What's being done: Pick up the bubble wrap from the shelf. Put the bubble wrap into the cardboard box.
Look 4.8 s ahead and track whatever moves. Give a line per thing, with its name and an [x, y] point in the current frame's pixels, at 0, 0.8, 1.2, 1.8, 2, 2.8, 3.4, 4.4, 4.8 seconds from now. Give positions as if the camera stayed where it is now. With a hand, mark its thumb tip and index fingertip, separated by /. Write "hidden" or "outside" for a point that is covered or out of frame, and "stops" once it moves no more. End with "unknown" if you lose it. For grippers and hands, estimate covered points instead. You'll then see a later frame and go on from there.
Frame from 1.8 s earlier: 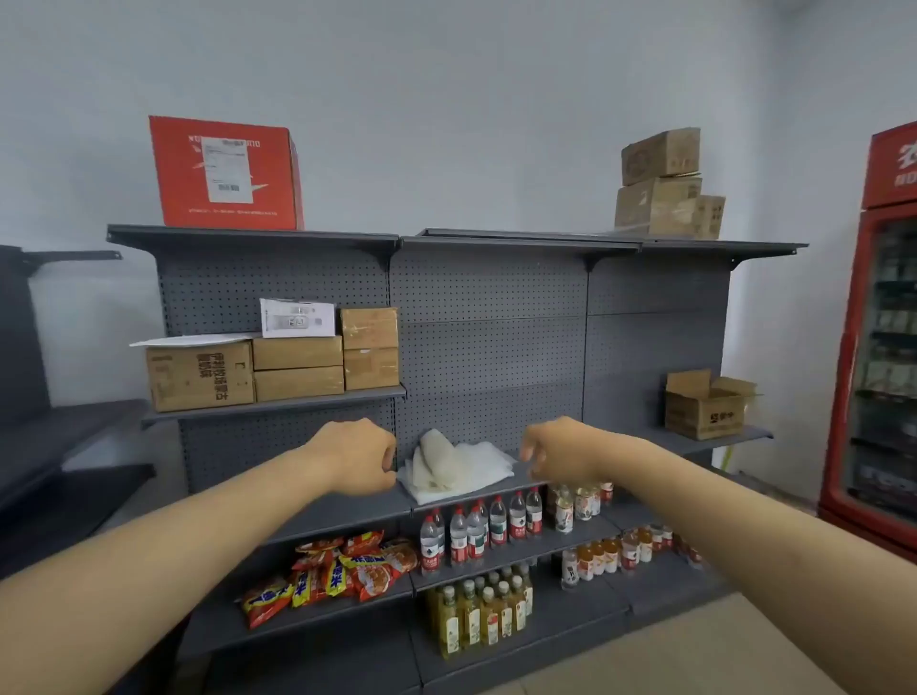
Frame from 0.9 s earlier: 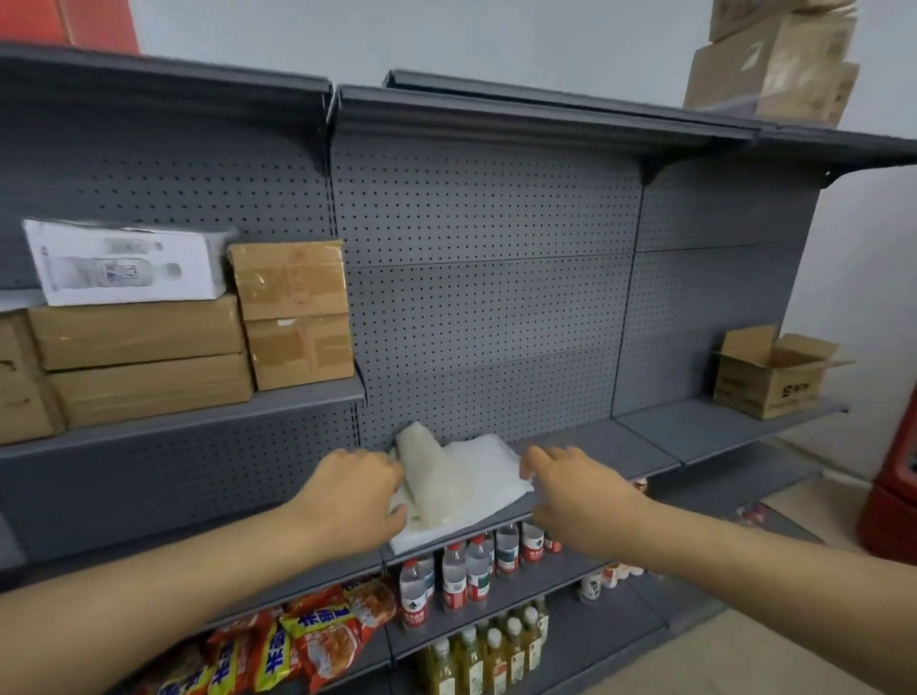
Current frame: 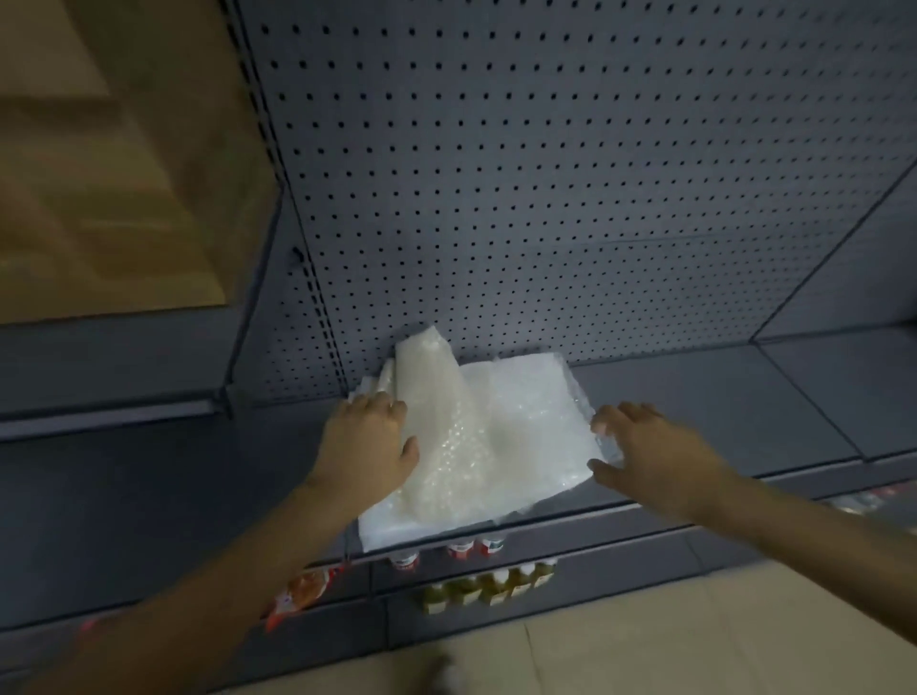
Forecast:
stack of white bubble wrap sheets: [516, 437] [501, 449] [497, 447] [528, 438] [557, 430] [912, 625] outside outside outside
folded yellowish bubble wrap: [441, 423] [430, 437] [430, 437] [470, 428] [498, 414] [854, 519] outside outside outside
folded yellowish bubble wrap: hidden [342, 490] [345, 496] [382, 475] [406, 456] [677, 455] outside outside outside
right hand: [585, 455]/[590, 419] [576, 417]/[579, 419] [556, 417]/[554, 421] [571, 410]/[566, 402] [604, 399]/[605, 383] outside outside outside outside

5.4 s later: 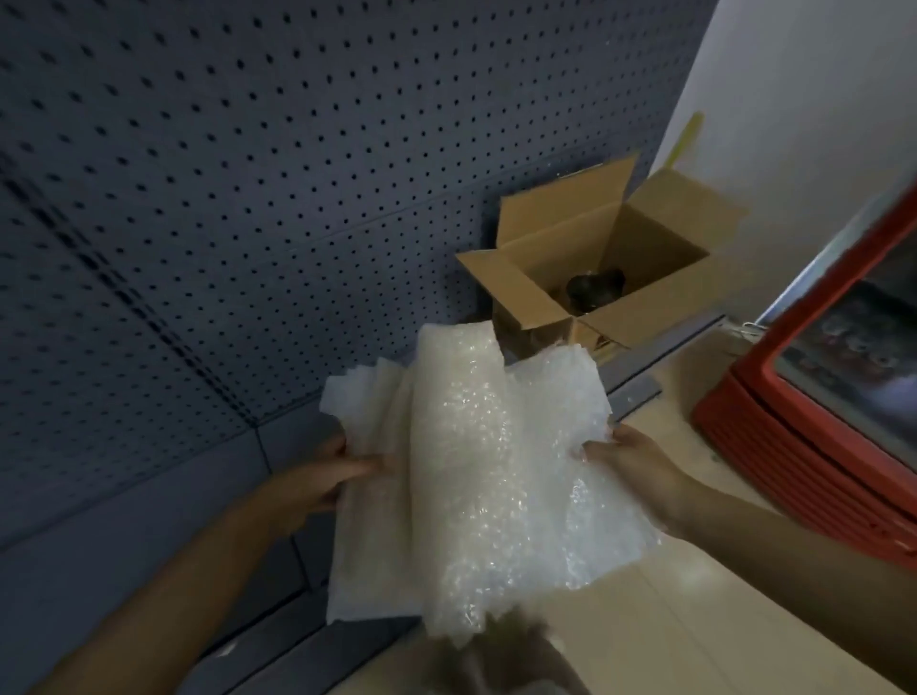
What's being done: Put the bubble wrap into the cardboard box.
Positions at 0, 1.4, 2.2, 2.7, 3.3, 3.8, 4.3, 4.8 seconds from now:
stack of white bubble wrap sheets: [542, 480] [458, 386] [515, 298] stops
folded yellowish bubble wrap: [470, 473] [402, 397] [402, 401] [391, 365] [548, 248] [679, 182] [669, 226] [660, 248]
folded yellowish bubble wrap: [384, 480] [353, 440] [371, 403] stops
left hand: [399, 459]/[389, 431] [342, 422]/[315, 426] [385, 405]/[388, 403] [384, 356]/[383, 343] [550, 232]/[491, 227] [634, 181]/[575, 187] [619, 251]/[601, 193] [623, 277]/[612, 257]
right hand: [566, 452]/[561, 446] [495, 344]/[519, 334] [415, 399]/[422, 383] [419, 354]/[407, 351] [540, 230]/[514, 210] [653, 182]/[628, 166] [651, 226]/[616, 221] [642, 251]/[619, 247]

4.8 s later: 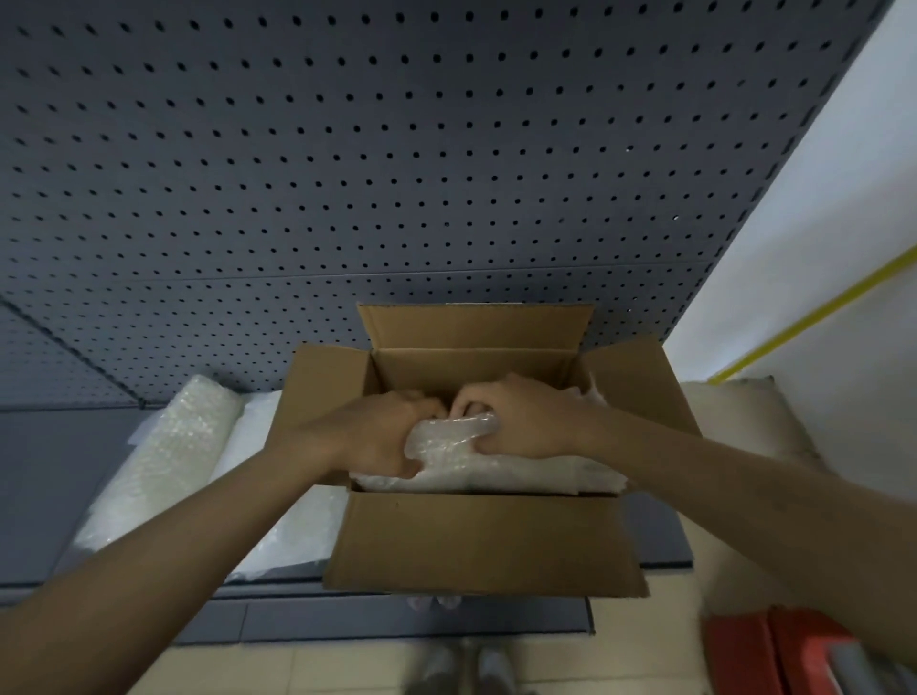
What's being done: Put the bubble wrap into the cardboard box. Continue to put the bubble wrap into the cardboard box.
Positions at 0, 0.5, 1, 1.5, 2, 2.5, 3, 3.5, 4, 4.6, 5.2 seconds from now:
folded yellowish bubble wrap: [480, 459] [496, 456] [496, 459] [505, 473] [486, 476] [468, 486] [471, 478] [478, 472] stops
folded yellowish bubble wrap: [160, 461] [160, 461] [160, 461] [160, 461] [160, 461] [160, 461] [160, 461] [160, 461] [160, 461] [160, 461] [182, 491]
glass teapot with black lid: hidden hidden [471, 428] [476, 428] [463, 423] [463, 423] [463, 423] [453, 436] [468, 433] stops
left hand: [432, 467]/[451, 430] [427, 458]/[466, 428] [431, 453]/[467, 430] [443, 462]/[466, 462] [437, 468]/[453, 464] [428, 472]/[443, 471] [428, 469]/[445, 466] [336, 406]/[354, 397] [32, 474]/[69, 430] outside outside/[4, 504]
right hand: [472, 447]/[451, 425] [483, 380]/[486, 386] [493, 417]/[506, 432] [498, 411]/[500, 423] [506, 461]/[505, 454] [521, 494]/[512, 490] [523, 476]/[504, 472] [440, 455]/[425, 425] [147, 437]/[169, 418] [119, 459]/[123, 449] [170, 443]/[139, 445]

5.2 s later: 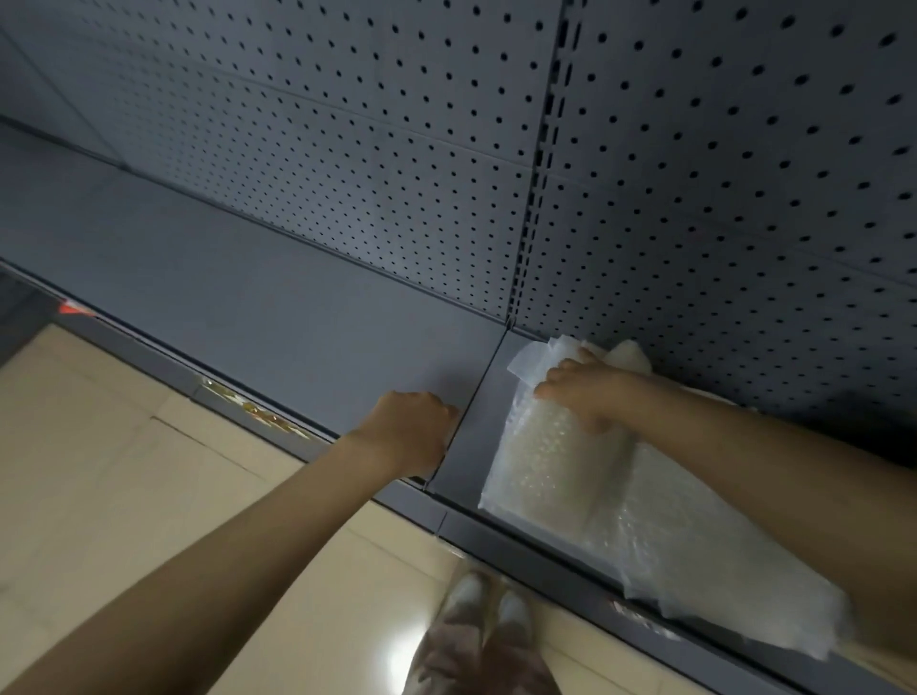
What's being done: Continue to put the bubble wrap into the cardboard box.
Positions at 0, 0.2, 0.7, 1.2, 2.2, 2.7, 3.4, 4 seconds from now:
folded yellowish bubble wrap: [559, 451] [564, 447] [574, 426] [705, 451] outside outside outside outside
left hand: [435, 427]/[446, 410] [438, 424]/[447, 406] [576, 383]/[547, 373] [766, 380]/[747, 391] outside outside outside outside
right hand: [591, 409]/[537, 387] [598, 411]/[572, 405] [654, 444]/[623, 407] [786, 468]/[770, 427] outside outside outside outside

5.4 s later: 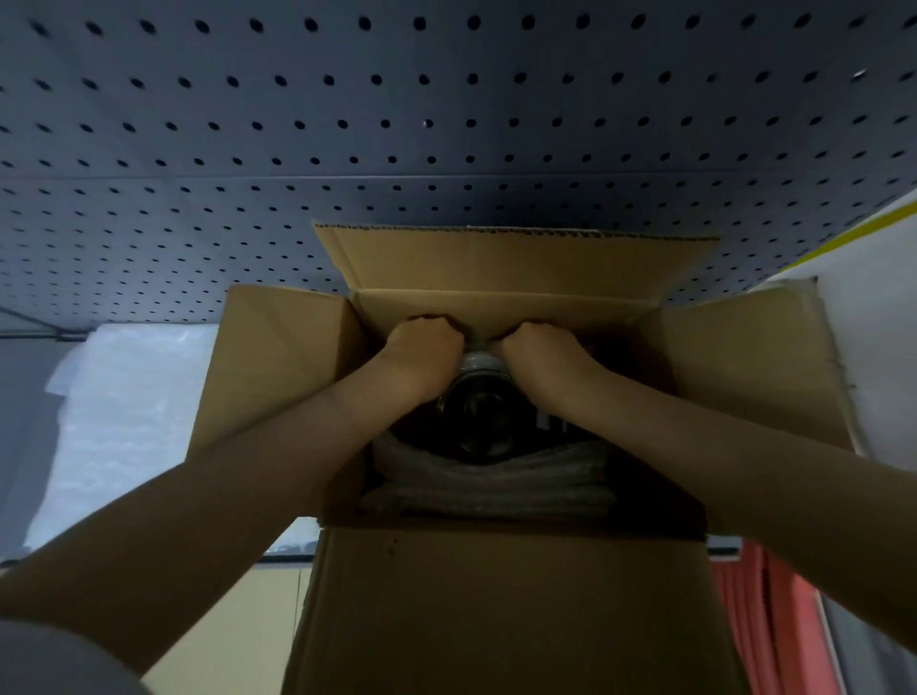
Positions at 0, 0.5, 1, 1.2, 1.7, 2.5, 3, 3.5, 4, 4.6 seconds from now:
folded yellowish bubble wrap: [483, 365] [390, 412] stops
clear bubble wrap sheet: [239, 491] [239, 491] [239, 491] [239, 491] [239, 491] [193, 451] [96, 462] [159, 453] [170, 446] [105, 438]
left hand: [449, 346]/[445, 351] [417, 331]/[439, 301] [141, 395]/[128, 324] outside outside outside outside [92, 475]/[108, 456] [147, 443]/[177, 437] [71, 416]/[128, 420]
right hand: [515, 365]/[504, 369] [557, 340]/[547, 339] [399, 375]/[406, 375] [191, 381]/[225, 383] [142, 434]/[174, 402] [177, 448]/[239, 395] [65, 490]/[79, 416] [165, 497]/[154, 433] [162, 485]/[195, 419] [15, 487]/[116, 416]

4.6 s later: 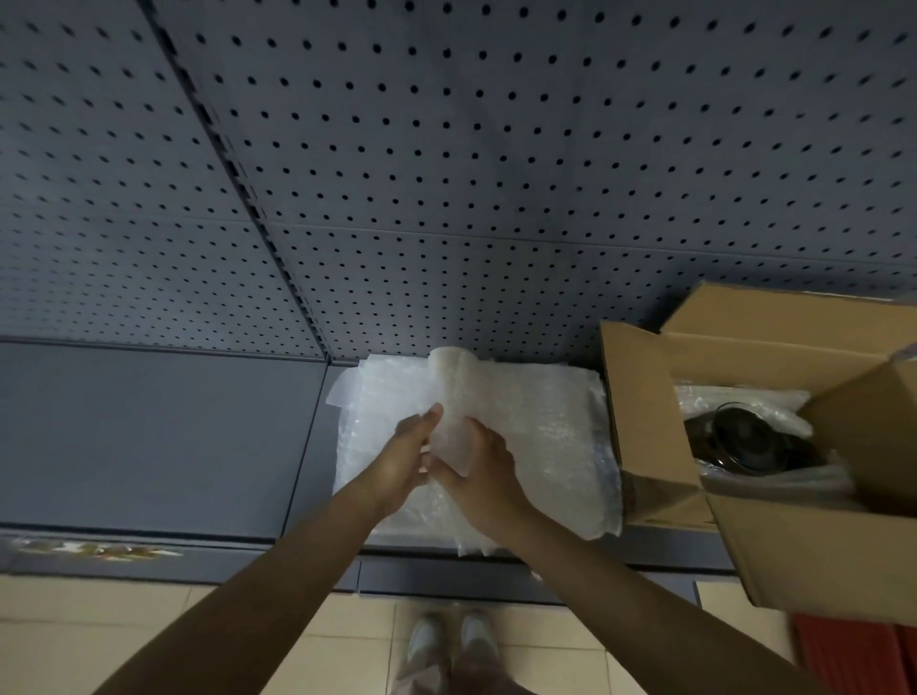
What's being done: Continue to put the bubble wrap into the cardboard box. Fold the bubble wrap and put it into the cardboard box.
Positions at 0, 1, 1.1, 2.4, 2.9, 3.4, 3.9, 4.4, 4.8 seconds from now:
clear bubble wrap sheet: [456, 430] [420, 420] [430, 418] [443, 443] [443, 467] [424, 452] [432, 455] [531, 411] [844, 409]
left hand: [445, 408]/[447, 422] [405, 417]/[420, 399] [420, 418]/[436, 399] [418, 416]/[426, 389] [417, 512]/[426, 392] [388, 480]/[401, 444] [416, 463]/[419, 407] [511, 421]/[531, 364] [734, 419]/[760, 354]
right hand: [425, 454]/[463, 414] [487, 403]/[490, 389] [465, 401]/[462, 383] [489, 420]/[501, 374] [467, 500]/[464, 399] [443, 480]/[454, 422] [459, 440]/[473, 417] [529, 454]/[539, 374] [875, 422]/[866, 394]

